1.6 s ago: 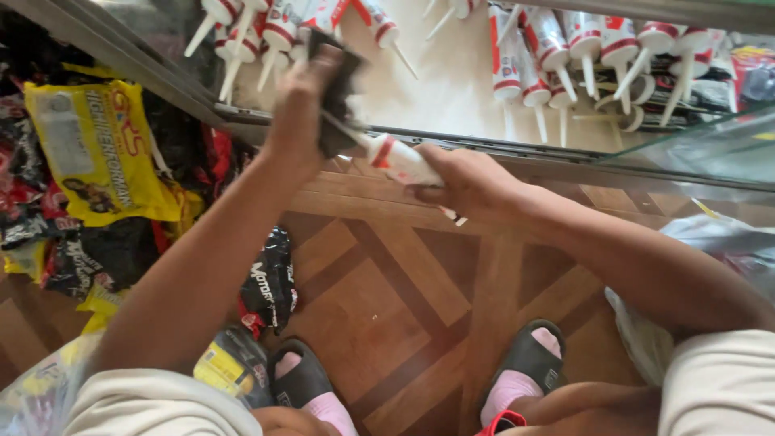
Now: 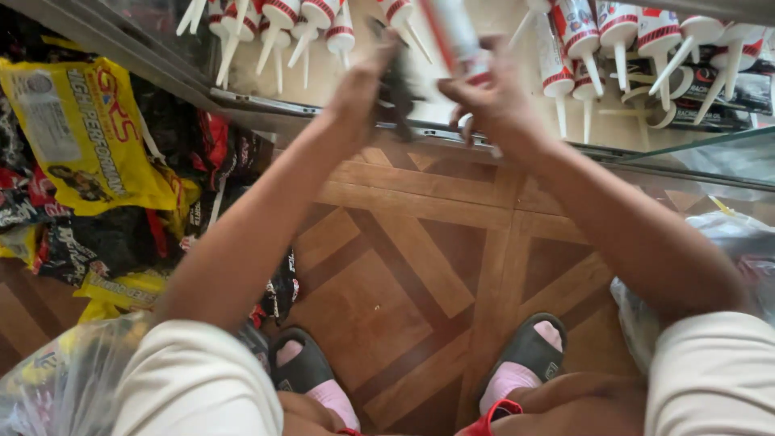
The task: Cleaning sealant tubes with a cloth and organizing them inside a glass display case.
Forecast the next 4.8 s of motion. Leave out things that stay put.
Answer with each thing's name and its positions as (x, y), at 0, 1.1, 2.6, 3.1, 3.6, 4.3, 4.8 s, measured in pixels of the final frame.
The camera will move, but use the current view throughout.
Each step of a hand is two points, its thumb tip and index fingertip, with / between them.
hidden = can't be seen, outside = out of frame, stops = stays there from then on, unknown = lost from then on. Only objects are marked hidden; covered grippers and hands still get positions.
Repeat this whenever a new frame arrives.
dark gray cloth: (395, 82) (407, 133) (419, 121) (422, 139) (323, 56) (380, 98) (403, 108)
white and red sealant tube: (453, 34) (358, 48) (408, 54) (470, 48) (293, 12) outside outside
white and red sealant tube: hidden hidden hidden hidden (528, 20) (474, 22) (361, 66)
left hand: (393, 42)/(404, 65) (402, 57)/(400, 64) (414, 64)/(423, 90) (444, 100)/(445, 129) (304, 19)/(326, 36) (362, 61)/(381, 71) (379, 50)/(381, 57)
right hand: (445, 86)/(463, 55) (414, 117)/(415, 143) (436, 115)/(434, 126) (481, 46)/(465, 54) (501, 39)/(509, 69) (457, 79)/(455, 92) (403, 177)/(404, 189)

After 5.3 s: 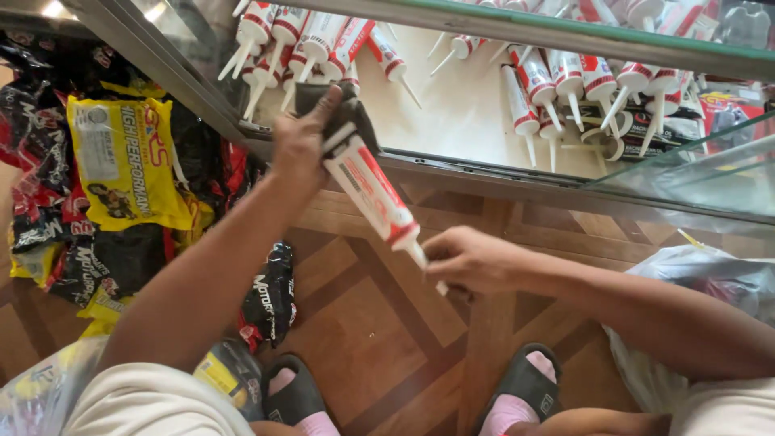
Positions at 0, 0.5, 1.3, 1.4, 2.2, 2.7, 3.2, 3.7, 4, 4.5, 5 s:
dark gray cloth: (339, 111) (421, 207) (423, 213) (426, 212) (412, 243) (416, 204) (394, 191) (356, 163) (388, 186) (455, 166) (406, 145)
white and red sealant tube: (369, 188) (420, 210) (413, 225) (411, 225) (443, 194) (441, 248) (459, 193) (354, 88) (368, 87) stops
white and red sealant tube: (566, 69) (566, 69) (566, 69) (566, 69) (566, 69) (566, 69) (566, 69) (570, 91) (554, 88) (426, 223) (413, 216)
left hand: (337, 96)/(340, 104) (426, 198)/(425, 194) (428, 237)/(413, 210) (428, 235)/(415, 208) (439, 234)/(426, 214) (421, 202)/(428, 179) (409, 188)/(402, 181) (346, 125)/(352, 128) (389, 152)/(379, 150) (455, 157)/(473, 172) (410, 137)/(418, 144)
right hand: (424, 269)/(434, 274) (436, 184)/(452, 207) (447, 189)/(473, 205) (444, 193)/(470, 210) (469, 138)/(440, 166) (411, 225)/(418, 209) (437, 215)/(448, 188) (571, 110)/(590, 102) (567, 108)/(578, 117) (467, 166)/(479, 178) (417, 264)/(402, 251)

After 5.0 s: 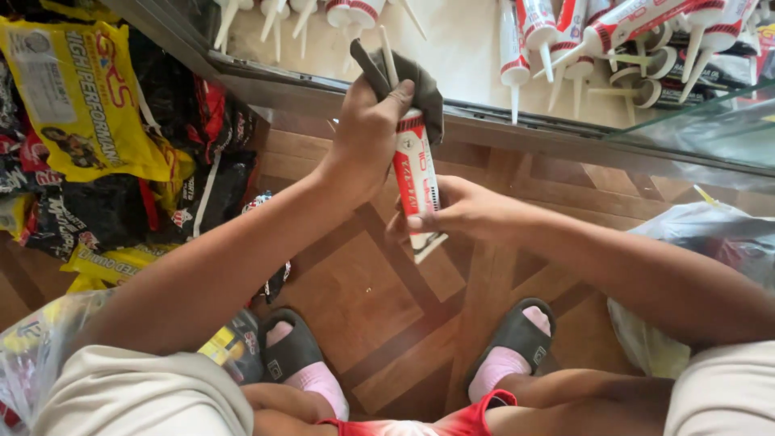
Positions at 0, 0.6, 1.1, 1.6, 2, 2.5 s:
dark gray cloth: (406, 87) (360, 81) (420, 108) (419, 137) (364, 58) (340, 39)
white and red sealant tube: (417, 179) (403, 170) (431, 159) (404, 178) (374, 96) (366, 23)
left hand: (410, 77)/(419, 86) (349, 43)/(357, 57) (410, 106)/(417, 96) (441, 174)/(438, 171) (415, 64)/(410, 62) (377, 24)/(366, 31)
right hand: (416, 225)/(400, 211) (398, 210)/(408, 206) (438, 187)/(446, 183) (459, 155)/(455, 122) (395, 169)/(384, 160) (398, 155)/(404, 163)

